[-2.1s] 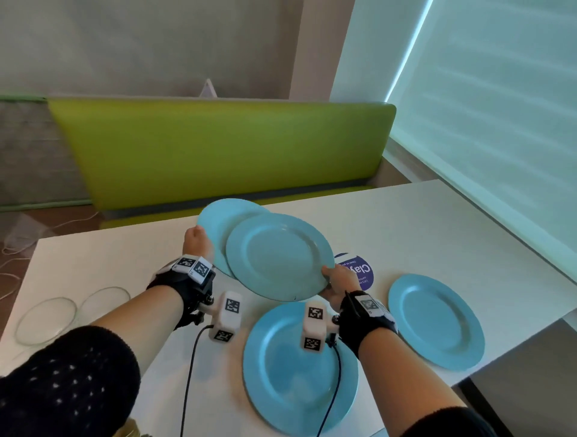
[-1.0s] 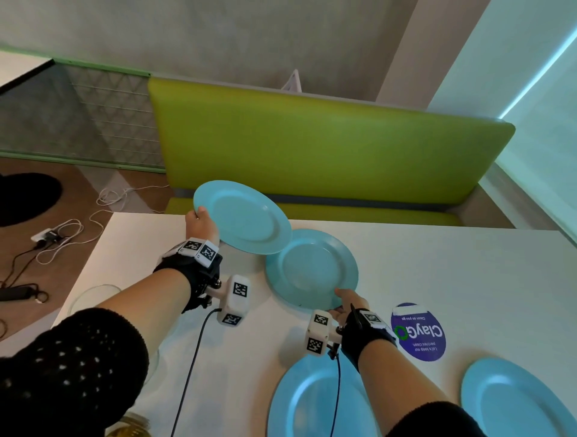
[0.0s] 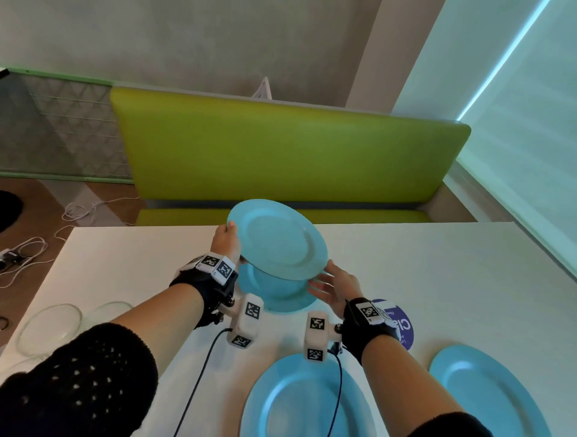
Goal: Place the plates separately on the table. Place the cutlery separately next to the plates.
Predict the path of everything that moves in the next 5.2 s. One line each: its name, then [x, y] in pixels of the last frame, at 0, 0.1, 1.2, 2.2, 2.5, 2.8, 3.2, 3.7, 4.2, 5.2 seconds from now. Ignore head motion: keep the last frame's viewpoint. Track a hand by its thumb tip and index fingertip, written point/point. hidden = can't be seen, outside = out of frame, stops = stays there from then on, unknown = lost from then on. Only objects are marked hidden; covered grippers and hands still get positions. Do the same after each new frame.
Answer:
light blue plate: [278, 239] [297, 246] [403, 268] stops
bunch of gold spoons and forks: hidden hidden hidden hidden hidden hidden hidden outside outside [163, 403]
left hand: [229, 221]/[236, 227] [250, 227]/[257, 232] [299, 247]/[297, 249] [296, 252]/[293, 254] [289, 260]/[286, 262] [284, 271]/[282, 273] [272, 322]/[271, 330] outside outside outside
right hand: [325, 264]/[318, 269] [336, 268]/[330, 266] [420, 289]/[414, 296] [416, 278]/[419, 289] [412, 278]/[417, 290] [410, 296]/[415, 308] [392, 331]/[394, 326] [259, 406]/[250, 410] outside outside

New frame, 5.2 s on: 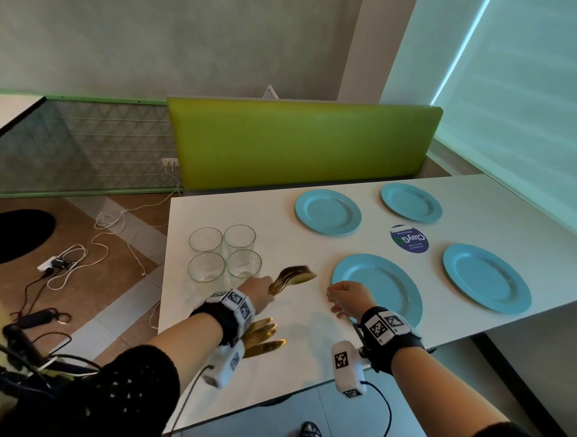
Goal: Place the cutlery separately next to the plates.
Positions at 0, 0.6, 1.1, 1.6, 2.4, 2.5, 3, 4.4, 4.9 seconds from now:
bunch of gold spoons and forks: [281, 282] [358, 265] [357, 241] [358, 244] [370, 243] [376, 244] [411, 241] [420, 228] [421, 229]
gold spoon: hidden hidden [422, 276] [410, 289] [399, 291] stops
left hand: [272, 294]/[267, 290] [369, 276]/[369, 269] [374, 243]/[375, 243] [373, 243]/[374, 241] [384, 243]/[384, 240] [391, 244]/[390, 240] [425, 240]/[428, 238] [439, 225]/[443, 223] [438, 226]/[443, 224]
right hand: [330, 295]/[326, 295] [373, 261]/[371, 265] [428, 273]/[426, 279] [422, 283]/[422, 290] [411, 253]/[410, 261] [403, 239]/[403, 250] [426, 234]/[429, 237] [512, 268]/[516, 272] [518, 265]/[515, 270]

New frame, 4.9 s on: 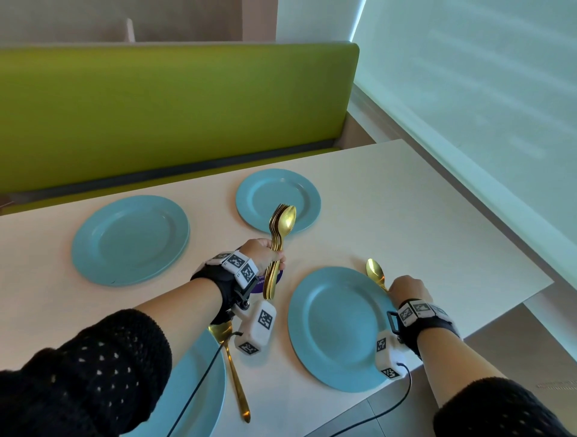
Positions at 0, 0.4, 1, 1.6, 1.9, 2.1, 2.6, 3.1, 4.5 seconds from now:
bunch of gold spoons and forks: [277, 249] [260, 252] [202, 250] [177, 210] [186, 206] [187, 202] [195, 201] [195, 205] [106, 216]
gold spoon: [385, 287] [386, 275] stops
gold spoon: hidden hidden hidden [289, 179] [318, 183] [321, 185] [319, 189] [319, 189] [315, 191]
left hand: [281, 255]/[283, 255] [267, 263]/[268, 267] [211, 261]/[205, 274] [182, 217]/[180, 218] [191, 208]/[190, 208] [192, 205]/[192, 207] [200, 204]/[199, 205] [201, 207]/[200, 208] [110, 219]/[111, 220]
right hand: [400, 293]/[395, 300] [306, 244]/[301, 241] [211, 260]/[210, 263] [296, 180]/[301, 183] [326, 191]/[328, 196] [327, 193]/[330, 198] [321, 195]/[325, 202] [323, 187]/[326, 192] [197, 210]/[198, 214]

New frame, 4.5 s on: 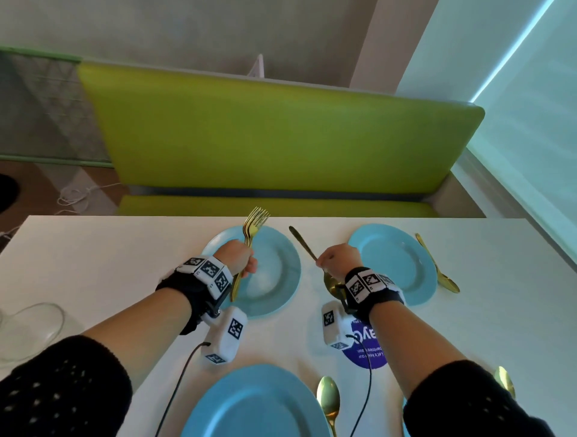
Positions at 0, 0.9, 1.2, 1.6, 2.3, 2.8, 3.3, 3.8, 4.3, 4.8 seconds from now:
bunch of gold spoons and forks: [246, 250] [255, 245] [254, 246] [252, 249] [265, 256] [285, 256] [261, 237] [265, 241] [264, 244] [262, 249]
gold spoon: [316, 259] [303, 264] [302, 262] [301, 263] [303, 270] stops
left hand: [246, 252]/[252, 256] [254, 245]/[261, 248] [253, 247]/[260, 249] [251, 249]/[258, 252] [271, 266]/[274, 271] [287, 259]/[288, 267] [263, 236]/[264, 239] [266, 241]/[270, 246] [266, 244]/[269, 248] [262, 251]/[266, 255]
right hand: [320, 260]/[318, 263] [306, 266]/[310, 272] [308, 266]/[313, 270] [307, 265]/[313, 269] [275, 260]/[270, 259] [295, 265]/[290, 267] [341, 259]/[344, 265] [339, 269]/[344, 272] [344, 265]/[354, 267] [339, 257]/[354, 259]

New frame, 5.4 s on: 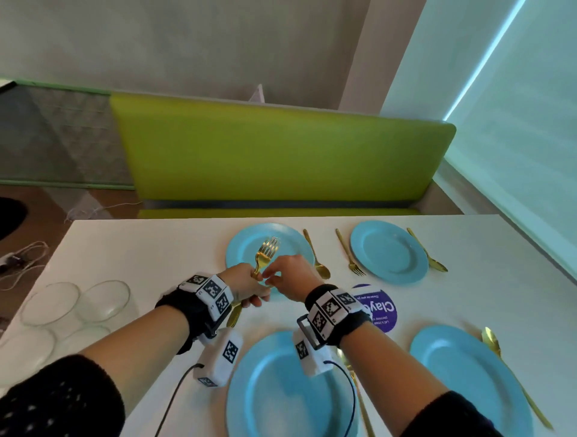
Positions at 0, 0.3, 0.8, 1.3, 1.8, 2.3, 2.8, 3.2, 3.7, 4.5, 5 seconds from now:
bunch of gold spoons and forks: [256, 273] [204, 287] [153, 256] [161, 234] [169, 233] [172, 238] [190, 255] [214, 325] hidden hidden hidden
gold fork: hidden hidden hidden hidden hidden hidden hidden hidden [278, 364] [390, 379] [398, 376]
gold fork: hidden hidden hidden hidden hidden hidden hidden hidden [269, 346] [306, 329] [316, 330]
left hand: [267, 291]/[264, 287] [212, 309]/[215, 307] [156, 254]/[163, 261] [163, 231]/[169, 232] [172, 231]/[177, 230] [174, 237]/[179, 235] [193, 256]/[196, 258] [219, 336]/[219, 339] [275, 362]/[277, 352] [309, 333]/[310, 329] [320, 335]/[320, 331]
right hand: [271, 277]/[262, 276] [222, 301]/[215, 302] [227, 271]/[222, 272] [214, 259]/[219, 266] [219, 260]/[227, 258] [221, 259]/[234, 258] [198, 248]/[201, 261] [216, 323]/[216, 333] [288, 351]/[284, 361] [396, 380]/[396, 381] [401, 381]/[411, 380]

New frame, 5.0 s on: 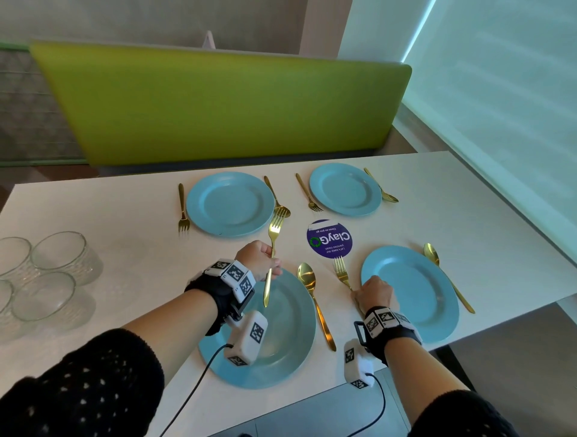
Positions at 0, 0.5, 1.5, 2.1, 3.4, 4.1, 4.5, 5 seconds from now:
gold fork: [350, 288] [356, 291] [352, 305] stops
gold fork: [272, 255] [275, 261] [170, 323] [162, 351] [166, 337] [161, 334] stops
bunch of gold knives: [109, 394] [109, 394] [109, 394] [109, 394] [78, 384] [90, 367] [105, 347] [141, 324]
left hand: [277, 260]/[275, 254] [282, 267]/[279, 261] [179, 310]/[180, 316] [60, 346]/[48, 356] outside/[7, 370] outside/[28, 380] [29, 381]/[48, 375] [93, 357]/[107, 356]
right hand: [354, 294]/[363, 292] [358, 294]/[370, 294] [184, 319]/[179, 331] [168, 351]/[180, 350] [164, 332]/[190, 333] [132, 376]/[150, 372] [117, 386]/[125, 392] [97, 349]/[90, 367]

